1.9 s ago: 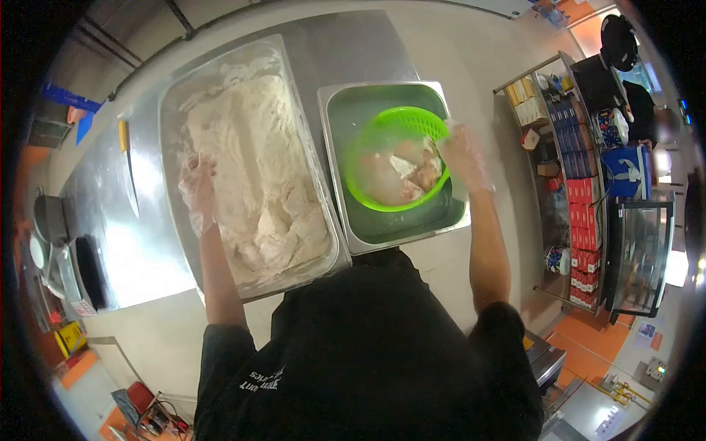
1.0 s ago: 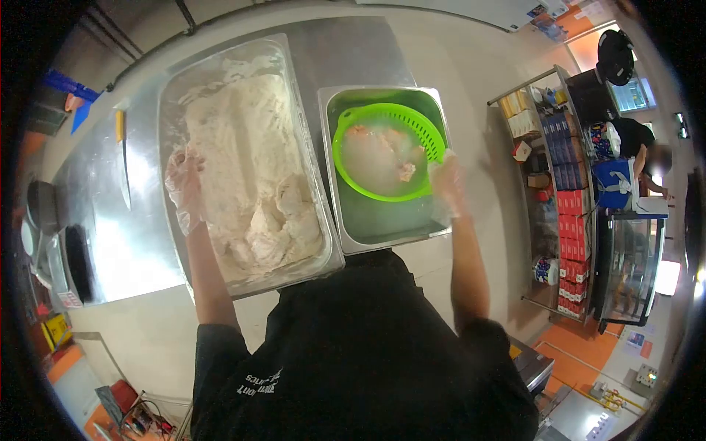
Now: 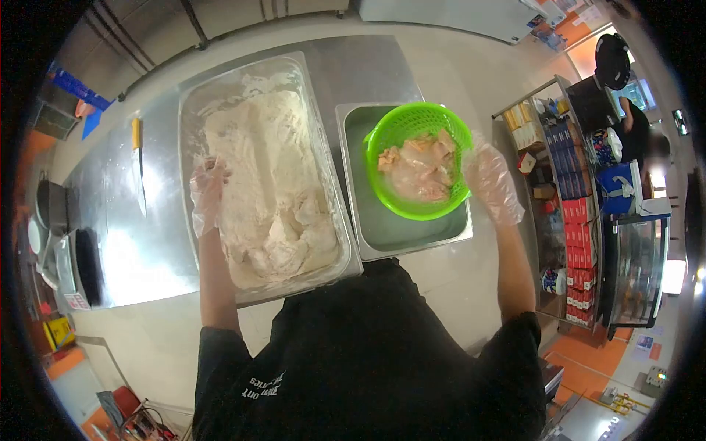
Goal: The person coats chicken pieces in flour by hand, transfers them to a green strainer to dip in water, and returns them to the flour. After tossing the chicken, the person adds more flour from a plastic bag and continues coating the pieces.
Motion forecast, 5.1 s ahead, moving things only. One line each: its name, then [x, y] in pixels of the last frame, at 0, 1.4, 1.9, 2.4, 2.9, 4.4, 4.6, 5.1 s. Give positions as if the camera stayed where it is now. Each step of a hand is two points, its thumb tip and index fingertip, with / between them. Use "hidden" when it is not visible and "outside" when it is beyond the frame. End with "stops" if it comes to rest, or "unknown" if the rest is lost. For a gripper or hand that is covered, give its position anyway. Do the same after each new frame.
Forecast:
green plastic strainer: [419, 161] [404, 211] [406, 211] [414, 208] [455, 188] [446, 167] [450, 166] [453, 162]
heap of wet chicken pieces: [418, 168] [397, 214] [399, 211] [407, 209] [454, 189] [441, 169] [438, 170] [430, 173]
left hand: [220, 160]/[220, 161] [215, 168]/[216, 167] [216, 169]/[218, 168] [275, 190]/[276, 186] [410, 210]/[390, 213] [210, 181]/[213, 177] [208, 183]/[211, 181] [202, 186]/[207, 181]
right hand: [475, 165]/[476, 153] [463, 202]/[468, 183] [468, 202]/[480, 204] [474, 202]/[482, 191] [518, 182]/[525, 182] [508, 160]/[516, 149] [511, 159]/[511, 147] [520, 167]/[521, 166]

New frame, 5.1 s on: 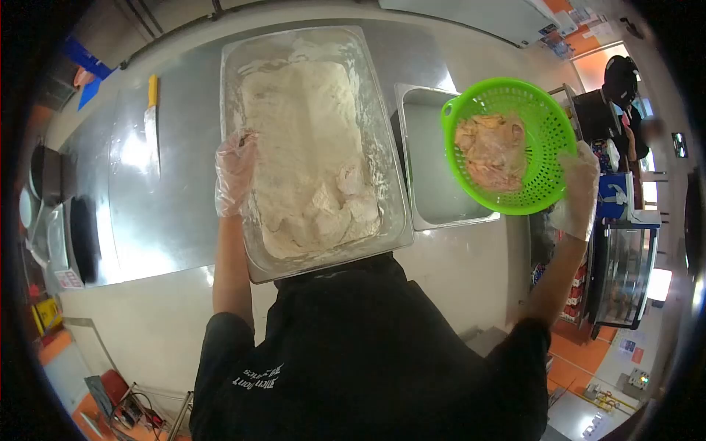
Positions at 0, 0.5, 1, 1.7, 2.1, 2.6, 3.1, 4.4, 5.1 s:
green plastic strainer: [511, 146] [512, 150] [523, 159] [548, 131] [518, 153] [490, 168] [488, 167] [315, 110] [484, 103]
heap of wet chicken pieces: [491, 152] [492, 155] [499, 159] [526, 122] [495, 153] [471, 174] [470, 171] hidden [311, 149]
left hand: [255, 138]/[259, 135] [251, 139]/[255, 135] [252, 135]/[254, 135] [251, 137]/[257, 131] [250, 133]/[253, 130] [250, 131]/[254, 129] [251, 133]/[255, 130] [239, 133]/[243, 129] [256, 134]/[261, 134]
right hand: [563, 157]/[563, 156] [560, 163]/[559, 167] [572, 178]/[573, 175] [582, 168]/[584, 165] [561, 178]/[562, 175] [539, 174]/[540, 172] [539, 178]/[540, 178] [338, 137]/[347, 139] [525, 137]/[523, 137]

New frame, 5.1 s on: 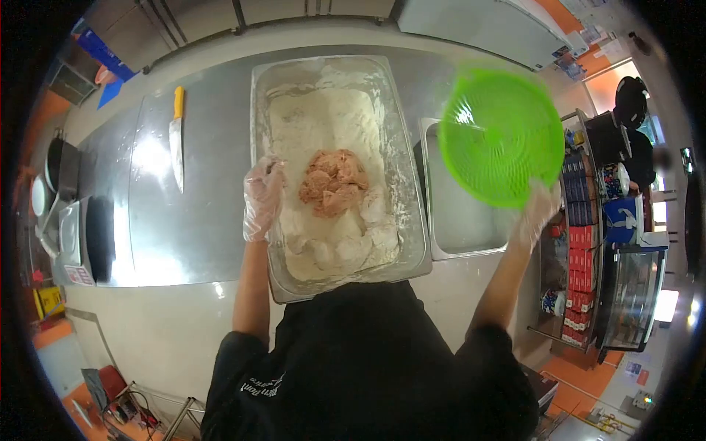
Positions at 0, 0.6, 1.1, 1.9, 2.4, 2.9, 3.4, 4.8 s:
green plastic strainer: [502, 138] [480, 200] [470, 203] stops
floured chicken piece: [375, 206] [375, 206] [368, 218] [389, 206] [382, 207] [479, 194] [460, 203] [460, 203]
floured chicken piece: [318, 252] [318, 252] [313, 249] [316, 218] [367, 205] [409, 195] [442, 187] [442, 187]
floured chicken piece: [382, 239] [382, 239] hidden hidden hidden hidden [384, 233] [374, 227]
left hand: [286, 165]/[291, 165] [326, 225]/[311, 227] [314, 250]/[302, 251] [305, 223]/[298, 222] [372, 203]/[362, 192] [481, 186]/[475, 184] [344, 219]/[339, 217] [317, 246]/[305, 236]
right hand: [541, 177]/[539, 176] [519, 214]/[525, 219] [369, 200]/[372, 198] [395, 212]/[403, 214] [388, 204]/[394, 199] [483, 194]/[486, 199] [380, 213]/[374, 210] [376, 222]/[378, 220]

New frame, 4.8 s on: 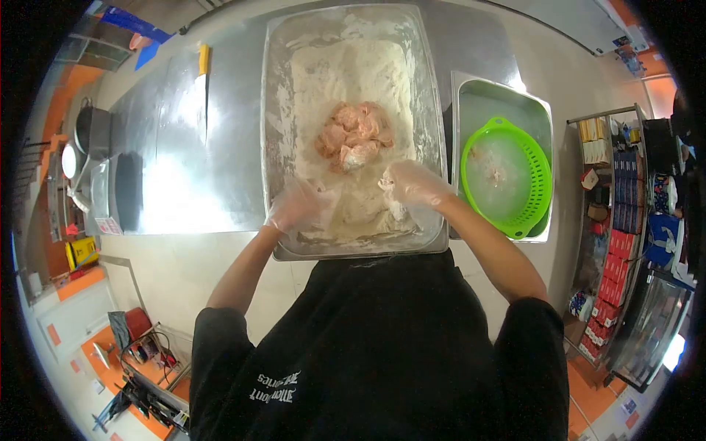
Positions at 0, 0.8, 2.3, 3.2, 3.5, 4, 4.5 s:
floured chicken piece: [392, 190] [390, 191] [433, 107] [514, 185] stops
floured chicken piece: [322, 204] [333, 193] [379, 65] [491, 188] stops
floured chicken piece: hidden hidden [365, 211] [365, 211] [355, 210] [357, 204] [355, 178]
left hand: [326, 204]/[317, 193] [347, 203]/[338, 189] [400, 91]/[384, 77] [423, 153]/[408, 141] [358, 217]/[337, 207] [342, 209]/[339, 195] [328, 192]/[327, 171]
right hand: [394, 185]/[397, 183] [395, 192]/[401, 193] [464, 97]/[470, 97] [561, 198]/[558, 197] [439, 204]/[434, 189] [381, 209]/[382, 203] [369, 179]/[368, 177]

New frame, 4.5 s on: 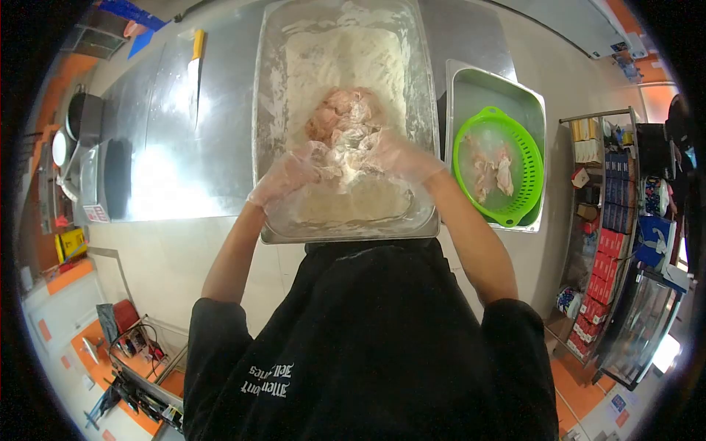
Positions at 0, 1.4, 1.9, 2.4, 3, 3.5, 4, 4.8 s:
green plastic strainer: [499, 166] [499, 166] [499, 166] [497, 152] [493, 142] [496, 148] [494, 158] [497, 138]
floured chicken piece: [346, 161] [522, 137] [498, 137] hidden hidden hidden hidden hidden
left hand: [319, 174]/[318, 153] [359, 206]/[343, 195] [354, 203]/[352, 201] [370, 194]/[361, 188] [356, 197]/[351, 188] [344, 200]/[337, 193] [342, 192]/[335, 183] [348, 190]/[346, 181]
right hand: [361, 161]/[360, 159] [530, 131]/[539, 134] [539, 200]/[544, 214] [527, 184]/[530, 183] [523, 176]/[524, 176] [530, 177]/[535, 174] [536, 174]/[538, 178] [537, 166]/[541, 166]

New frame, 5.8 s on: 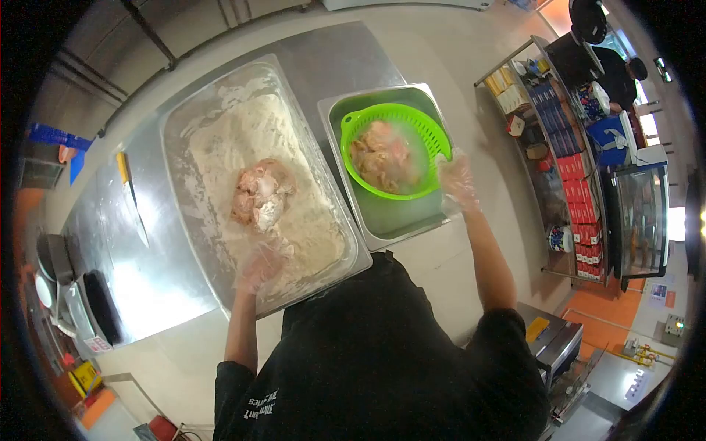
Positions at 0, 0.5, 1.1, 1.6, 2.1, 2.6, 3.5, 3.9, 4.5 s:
green plastic strainer: [396, 151] [418, 162] [428, 172] [418, 188] [425, 187] [424, 187] [448, 177] [452, 175] [442, 174]
left hand: [268, 248]/[272, 240] [286, 257]/[276, 246] [279, 256]/[274, 250] [278, 254]/[275, 249] [372, 181]/[365, 180] [371, 192]/[370, 193] [352, 168]/[357, 160] [361, 165]/[361, 155] [306, 178]/[306, 168]
right hand: [440, 158]/[443, 163] [468, 151]/[471, 144] [480, 154]/[484, 149] [470, 175]/[473, 160] [472, 172]/[472, 155] [473, 171]/[469, 152] [496, 168]/[496, 152] [495, 174]/[497, 157] [488, 170]/[494, 162]

